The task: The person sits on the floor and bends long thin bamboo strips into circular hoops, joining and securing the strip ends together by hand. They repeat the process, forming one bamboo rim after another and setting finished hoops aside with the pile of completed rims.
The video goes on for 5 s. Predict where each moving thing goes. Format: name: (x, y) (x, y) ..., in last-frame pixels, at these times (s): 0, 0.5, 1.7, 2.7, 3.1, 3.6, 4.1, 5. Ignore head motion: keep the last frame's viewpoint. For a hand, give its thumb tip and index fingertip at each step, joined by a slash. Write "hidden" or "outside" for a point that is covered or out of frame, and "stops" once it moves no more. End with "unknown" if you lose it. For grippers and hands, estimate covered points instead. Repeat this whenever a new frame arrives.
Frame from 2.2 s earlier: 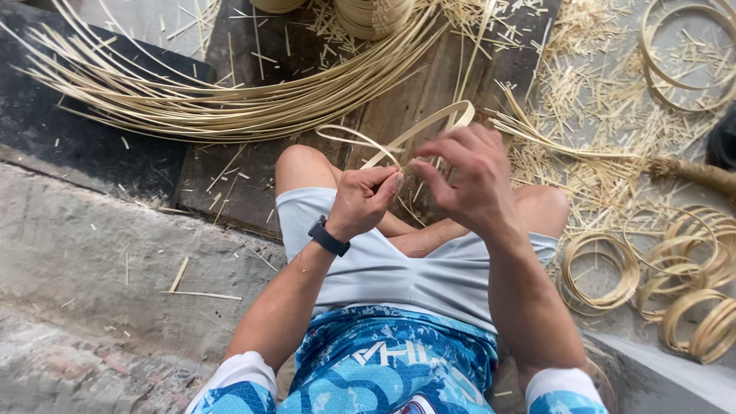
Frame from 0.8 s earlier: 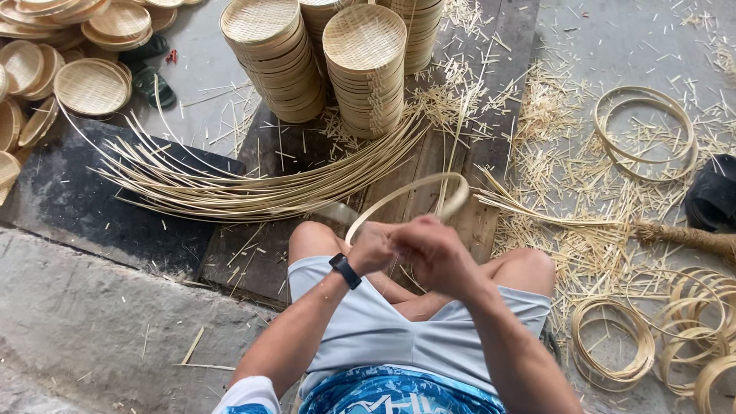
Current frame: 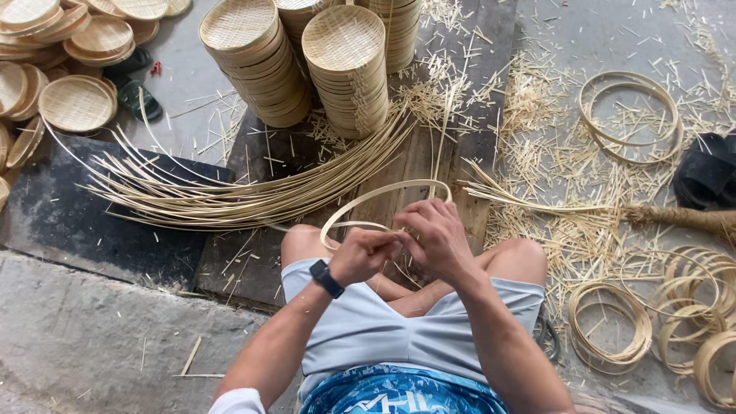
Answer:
bamboo hoop: (385, 213) (473, 259) (386, 197) (340, 319) (357, 312) (389, 215) (418, 251) (426, 234)
thin bamboo binding strip: (362, 224) (445, 223) (380, 206) (320, 193) (324, 192) (282, 153) (428, 313) (401, 233)
left hand: (391, 248)/(400, 242) (413, 274)/(419, 280) (347, 236)/(342, 223) (369, 242)/(373, 249) (376, 233)/(370, 253) (339, 187)/(333, 185) (391, 227)/(397, 217) (377, 210)/(380, 209)
right hand: (405, 236)/(402, 221) (409, 209)/(408, 219) (348, 224)/(336, 227) (381, 240)/(386, 239) (389, 239)/(393, 239) (523, 214)/(506, 221) (411, 233)/(404, 252) (406, 220)/(402, 230)

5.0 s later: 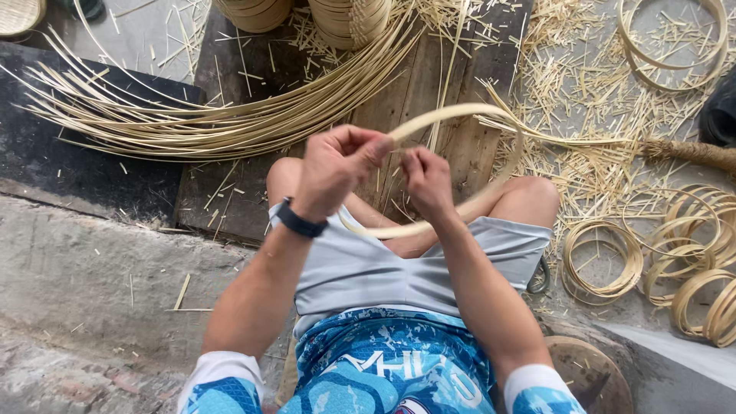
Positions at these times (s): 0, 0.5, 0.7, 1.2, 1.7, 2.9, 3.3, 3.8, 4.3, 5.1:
bamboo hoop: (431, 170) (425, 223) (419, 225) (426, 244) (417, 158) (399, 112) (527, 128) (667, 44) stops
bamboo strip bent into a hoop: hidden hidden hidden hidden hidden hidden hidden hidden (291, 145) (470, 228)
thin bamboo binding strip: (400, 167) (399, 188) (387, 192) (403, 184) (422, 174) stops
left hand: (376, 141)/(379, 140) (365, 169)/(372, 185) (370, 164)/(381, 173) (375, 134)/(377, 189) (324, 116)/(348, 139) (287, 120)/(304, 144) (320, 135)/(322, 129) (274, 137)/(268, 117) (291, 148)/(296, 139) (211, 225)/(210, 222)
right hand: (407, 152)/(401, 163) (415, 159)/(415, 174) (406, 192)/(420, 170) (399, 173)/(415, 176) (502, 84)/(503, 81) (499, 154)/(474, 174) (548, 158)/(538, 152) (513, 188)/(511, 190) (502, 178)/(504, 172) outside

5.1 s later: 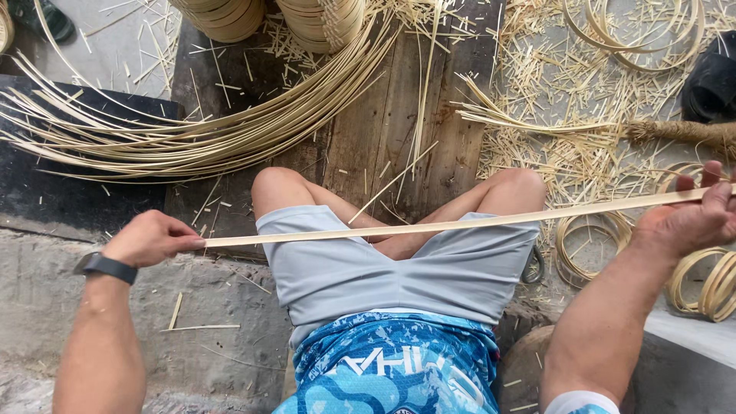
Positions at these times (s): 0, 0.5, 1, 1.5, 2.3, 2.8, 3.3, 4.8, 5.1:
bamboo strip bent into a hoop: (460, 224) (401, 250) (391, 221) (398, 221) (396, 229) (409, 213) (354, 115) (372, 153) (373, 162)
thin bamboo binding strip: hidden hidden hidden hidden hidden hidden hidden (353, 180) (330, 121)
left hand: (201, 240)/(199, 237) (241, 128)/(267, 119) (405, 174)/(397, 196) (406, 189)/(403, 204) (405, 216)/(400, 233) (401, 185)/(413, 202) (305, 163)/(324, 174) (357, 200)/(360, 208) (372, 200)/(376, 205)
right hand: (727, 187)/outside (517, 140)/(528, 113) (443, 204)/(404, 198) (431, 209)/(434, 181) (425, 229)/(436, 197) (448, 183)/(473, 176) (405, 169)/(409, 159) (380, 186)/(385, 163) (356, 177)/(369, 173)

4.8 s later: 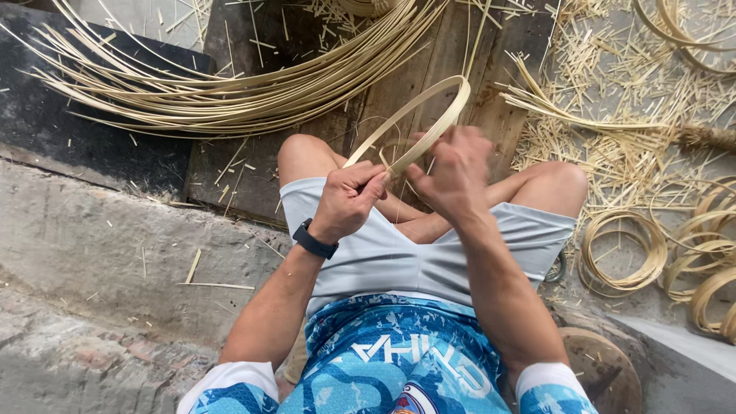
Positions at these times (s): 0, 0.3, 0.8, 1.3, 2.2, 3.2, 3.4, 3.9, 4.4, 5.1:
bamboo strip bent into a hoop: (408, 129) (408, 139) (462, 166) (406, 134) (399, 120) (398, 107) (430, 121) (417, 131) (425, 248) (377, 209)
thin bamboo binding strip: (385, 155) (371, 89) (477, 142) (334, 127) (366, 142) (366, 110) (420, 165) (404, 154) (371, 158) (405, 183)
left hand: (386, 177)/(388, 186) (402, 178)/(405, 184) (415, 200)/(412, 216) (403, 182)/(410, 174) (397, 180)/(412, 166) (410, 179)/(414, 176) (410, 167)/(418, 156) (360, 163)/(352, 145) (363, 179)/(364, 174) (385, 156)/(391, 158)
right hand: (411, 165)/(420, 141) (390, 152)/(404, 149) (436, 136)/(437, 148) (420, 180)/(417, 160) (411, 184)/(411, 161) (424, 178)/(423, 170) (420, 195)/(420, 190) (369, 156)/(353, 152) (372, 172)/(371, 169) (420, 157)/(410, 156)

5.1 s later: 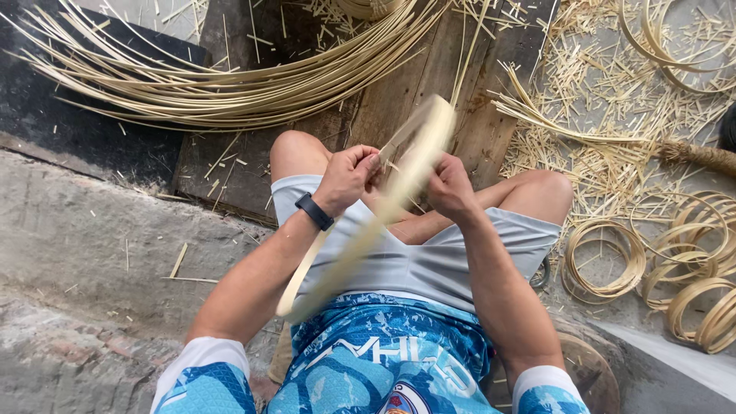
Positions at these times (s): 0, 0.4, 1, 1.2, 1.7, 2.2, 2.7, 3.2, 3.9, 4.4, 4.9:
bamboo strip bent into a hoop: (368, 209) (341, 213) (361, 242) (414, 196) (414, 151) (430, 193) (442, 178) (445, 212) (450, 233) (430, 200) (428, 166)
thin bamboo binding strip: (397, 184) (385, 141) (367, 151) (355, 125) (378, 108) (414, 156) (426, 144) hidden hidden hidden hidden
left hand: (378, 157)/(383, 159) (392, 163)/(400, 164) (399, 157)/(389, 174) (389, 137)/(375, 145) (376, 93)/(378, 87) (413, 145)/(416, 136) (415, 130)/(416, 128) (396, 126)/(401, 142) (397, 120)/(393, 169) (366, 119)/(371, 144) (352, 83)/(359, 109)
right hand: (412, 159)/(402, 158) (407, 161)/(411, 162) (404, 180)/(407, 180) (451, 158)/(449, 153) (536, 152)/(505, 158) (417, 152)/(415, 178) (432, 151)/(431, 171) (449, 139)/(444, 116) (405, 157)/(420, 158) (482, 116)/(478, 116) (521, 106)/(497, 109)

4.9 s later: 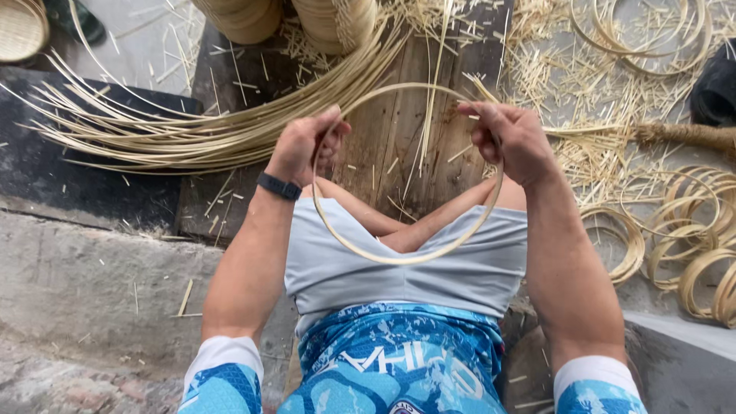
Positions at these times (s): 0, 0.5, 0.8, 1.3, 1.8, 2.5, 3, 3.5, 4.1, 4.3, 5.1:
bamboo strip bent into a hoop: (407, 173) (406, 141) (419, 106) (423, 148) (579, 93) (559, 108) (548, 116) (649, 13) stops
long flat bamboo strip: hidden hidden hidden hidden hidden hidden hidden (356, 128) (467, 195) (470, 198) (368, 201)
left hand: (330, 109)/(339, 131) (306, 89)/(315, 114) (317, 133)/(342, 142) (324, 143)/(342, 152) (279, 140)/(266, 121) (245, 138)/(240, 137) unknown
right hand: (487, 109)/(467, 114) (514, 115)/(482, 133) (526, 126)/(500, 131) (502, 154)/(492, 161) (555, 149)/(542, 149) (541, 150)/(531, 162) (541, 153)/(529, 158) (553, 84)/(536, 77) (722, 176)/outside (733, 170)/outside (402, 169)/(364, 164)

